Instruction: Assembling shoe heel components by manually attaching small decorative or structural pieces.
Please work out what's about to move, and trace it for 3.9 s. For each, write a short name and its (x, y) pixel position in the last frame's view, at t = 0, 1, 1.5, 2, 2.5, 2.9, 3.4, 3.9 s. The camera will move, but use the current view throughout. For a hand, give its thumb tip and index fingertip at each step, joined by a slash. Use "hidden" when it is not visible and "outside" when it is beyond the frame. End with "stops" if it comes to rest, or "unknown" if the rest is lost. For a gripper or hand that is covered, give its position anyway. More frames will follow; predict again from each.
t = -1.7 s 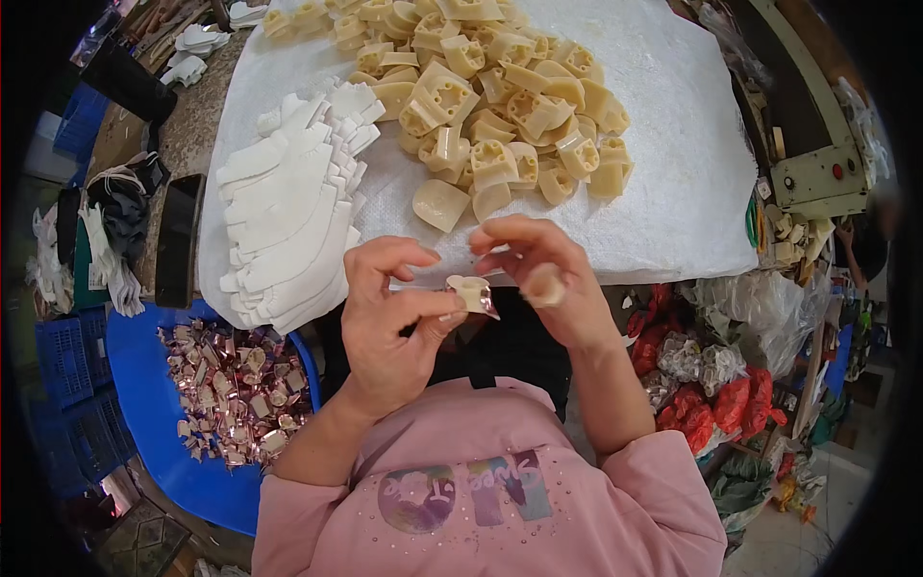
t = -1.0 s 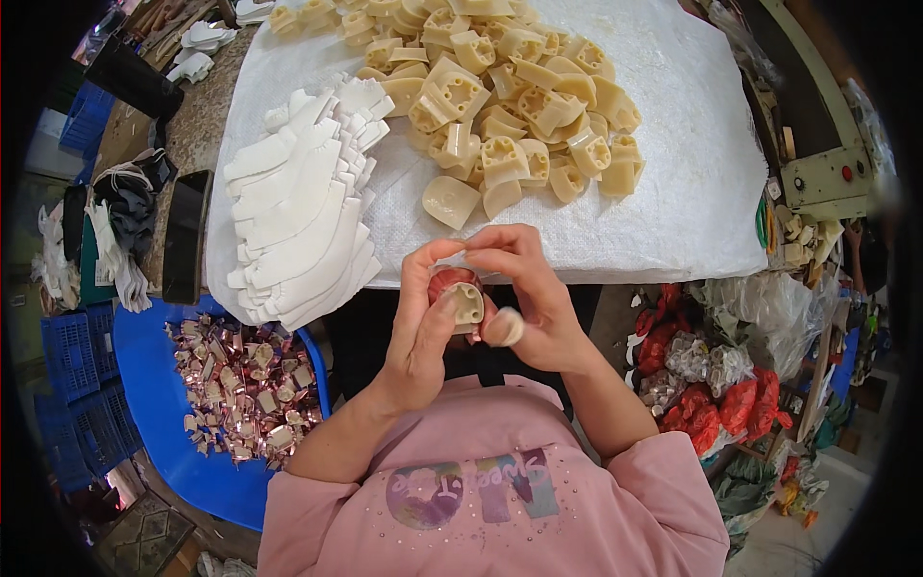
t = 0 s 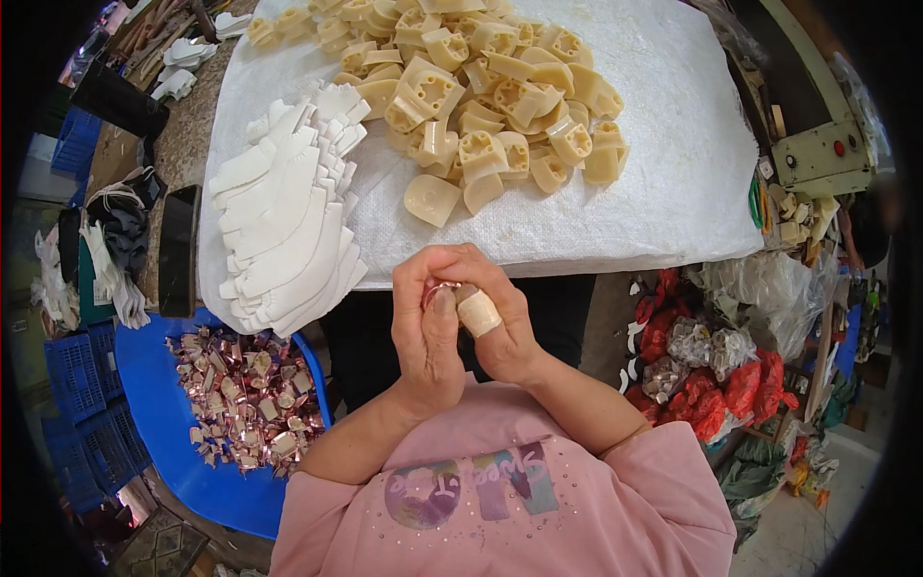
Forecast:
beige shoe heel with metallic pink wrap: (453, 300) (460, 308) (444, 284) (464, 296) (475, 306) (466, 291) (439, 284) (418, 300)
left hand: (441, 297)/(436, 245) (467, 324)/(451, 231) (489, 350)/(423, 221) (458, 310)/(454, 260) (490, 315)/(464, 274) (495, 295)/(450, 268) (474, 290)/(429, 258) (415, 324)/(407, 296)
right hand: (458, 307)/(432, 274) (456, 285)/(430, 281) (439, 301)/(453, 268) (488, 239)/(472, 261) (492, 276)/(472, 273) (503, 261)/(466, 252) (489, 264)/(459, 244) (421, 319)/(424, 284)

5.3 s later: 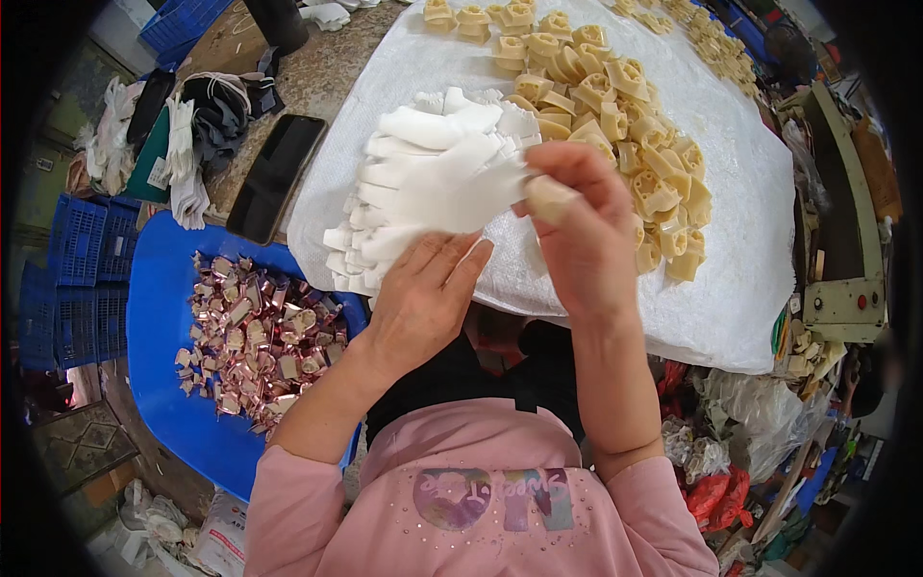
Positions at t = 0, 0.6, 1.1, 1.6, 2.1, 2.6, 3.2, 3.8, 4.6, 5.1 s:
beige plastic shoe heel: (554, 240) (554, 240) (572, 264) (588, 287) (568, 327) (562, 327) (544, 309) (540, 312) (535, 332) (536, 336)
curved white and metallic pink strip: (464, 195) (480, 262) (513, 259) (485, 267) (525, 287) (523, 295) (518, 299) (524, 311) (533, 321) (565, 314)
left hand: (459, 274)/(484, 244) (474, 263)/(505, 249) (516, 263)/(527, 245) (477, 267)/(504, 251) (520, 293)/(560, 277) (524, 308)/(561, 286) (510, 299)/(518, 289) (528, 325)/(533, 306) (543, 333)/(538, 334) (531, 343)/(537, 346)
right hand: (537, 189)/(528, 151) (581, 284)/(589, 266) (557, 284)/(572, 271) (588, 305)/(602, 286) (570, 326)/(601, 312) (574, 330)/(600, 320) (566, 334)/(570, 322) (561, 328)/(559, 313) (545, 349)/(550, 337) (586, 322)/(568, 302)

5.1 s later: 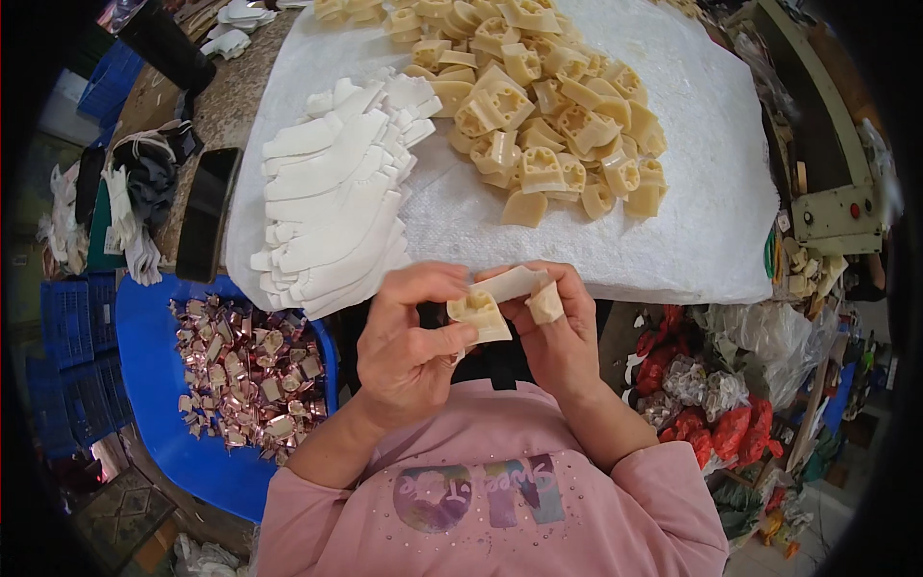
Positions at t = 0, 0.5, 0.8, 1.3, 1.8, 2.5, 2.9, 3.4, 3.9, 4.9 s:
beige plastic shoe heel: (477, 314) (497, 307) (481, 301) (492, 319) (495, 302) (503, 295) (497, 314) (503, 326) (493, 304) (495, 324)
curved white and metallic pink strip: (505, 284) (508, 291) (490, 296) (490, 296) (491, 296) (522, 311) (507, 310) (487, 308) (486, 287) (484, 320)
left hand: (469, 324)/(467, 329) (488, 325)/(488, 329) (466, 310)/(460, 313) (485, 326)/(472, 334) (496, 311)/(485, 296) (499, 312)/(487, 305) (489, 312)/(505, 255) (463, 301)/(496, 244) (471, 283)/(472, 232) (508, 344)/(499, 255)
right hand: (534, 288)/(514, 269) (530, 307)/(508, 296) (524, 293)/(507, 266) (490, 320)/(479, 270) (504, 317)/(496, 292) (534, 302)/(516, 258) (501, 334)/(506, 276) (520, 283)/(488, 268) (492, 314)/(466, 274) (496, 303)/(476, 291)

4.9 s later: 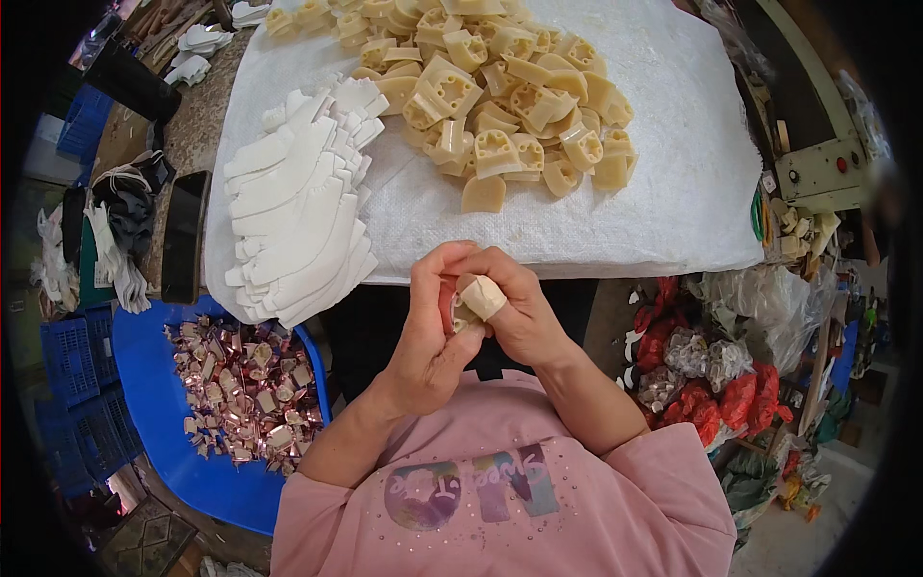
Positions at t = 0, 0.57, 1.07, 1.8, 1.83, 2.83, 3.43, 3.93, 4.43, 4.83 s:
beige plastic shoe heel: (464, 307) (470, 289) (462, 292) (474, 308) (473, 307) (453, 277) (418, 292) hidden hidden hidden
curved white and metallic pink strip: (453, 304) (468, 280) (462, 267) (478, 331) (478, 330) (457, 248) (421, 287) hidden hidden hidden
curved white and metallic pink strip: hidden hidden hidden hidden hidden hidden hidden hidden (334, 214) (336, 242)
left hand: (479, 326)/(460, 237) (480, 341)/(472, 231) (462, 312)/(455, 254) (498, 311)/(469, 279) (498, 307)/(467, 275) (486, 279)/(438, 251) (422, 316)/(406, 295) (195, 375)/(174, 367) (322, 268)/(298, 221) (308, 266)/(286, 215)
right hand: (463, 286)/(444, 276) (450, 302)/(471, 271) (487, 245)/(476, 259) (490, 278)/(470, 275) (492, 276)/(471, 272) (478, 261)/(458, 243) (423, 305)/(423, 271) (379, 201)/(359, 170) (383, 200)/(358, 185) (434, 259)/(440, 234)

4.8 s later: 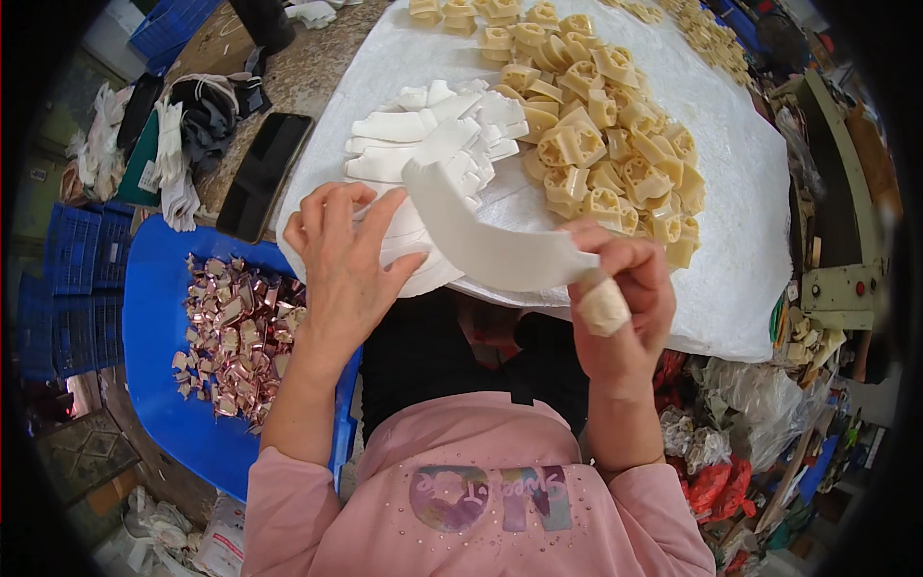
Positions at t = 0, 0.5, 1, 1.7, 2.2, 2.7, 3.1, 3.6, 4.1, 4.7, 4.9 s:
beige plastic shoe heel: (591, 249) (599, 256) (605, 262) (581, 314) (566, 320) (549, 298) (548, 294) (553, 322) (547, 325) (544, 335) (550, 328)
curved white and metallic pink strip: (487, 251) (492, 263) (501, 268) (534, 278) (519, 287) (513, 282) (522, 297) (541, 314) (531, 332) (564, 309) (562, 315)
left hand: (399, 256)/(401, 201) (476, 253)/(508, 243) (480, 258)/(505, 245) (523, 282)/(556, 270) (528, 302)/(553, 281) (508, 288)/(524, 268) (521, 300)/(527, 284) (542, 323)/(540, 308) (536, 325)/(537, 326) (528, 341)/(535, 335) (528, 338)/(535, 335)
right hand: (576, 296)/(586, 277) (573, 283)/(565, 256) (607, 283)/(610, 261) (576, 319)/(607, 301) (563, 323)/(590, 312) (554, 320)/(567, 302) (555, 326)/(555, 314) (549, 339)/(556, 322) (549, 339)/(550, 322) (588, 314)/(566, 296) (590, 326)/(571, 311)

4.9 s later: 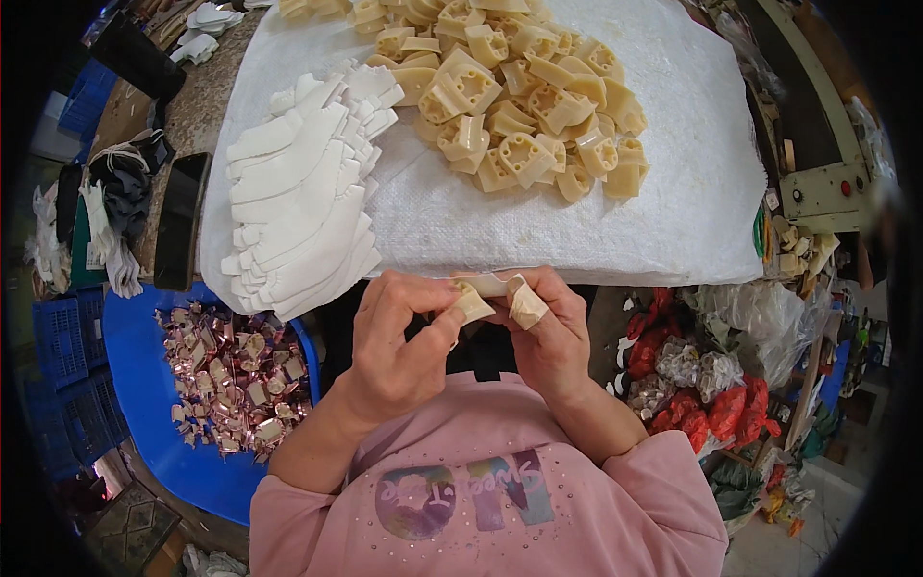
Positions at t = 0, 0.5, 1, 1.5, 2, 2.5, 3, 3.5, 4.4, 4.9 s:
beige plastic shoe heel: (469, 303) (461, 294) (473, 307) (474, 283) (482, 300) (478, 298) (476, 313) (461, 304) (457, 279) (472, 300)
curved white and metallic pink strip: (485, 284) (474, 292) (482, 316) (459, 280) (494, 290) (480, 273) (457, 296) (463, 285) (456, 270) (466, 274)
left hand: (452, 318)/(453, 315) (448, 304)/(441, 305) (467, 309)/(457, 305) (472, 288)/(461, 280) (478, 300)/(466, 294) (459, 309)/(473, 236) (437, 297)/(456, 222) (440, 282)/(443, 226) (480, 336)/(436, 213) (479, 308)/(472, 259)
right hand: (522, 289)/(497, 276) (495, 286)/(478, 268) (465, 295)/(456, 256) (479, 281)/(482, 263) (529, 271)/(502, 269) (486, 310)/(492, 258) (469, 282)/(452, 261) (465, 307)/(435, 277) (462, 288)/(474, 264) (489, 250)/(485, 266)

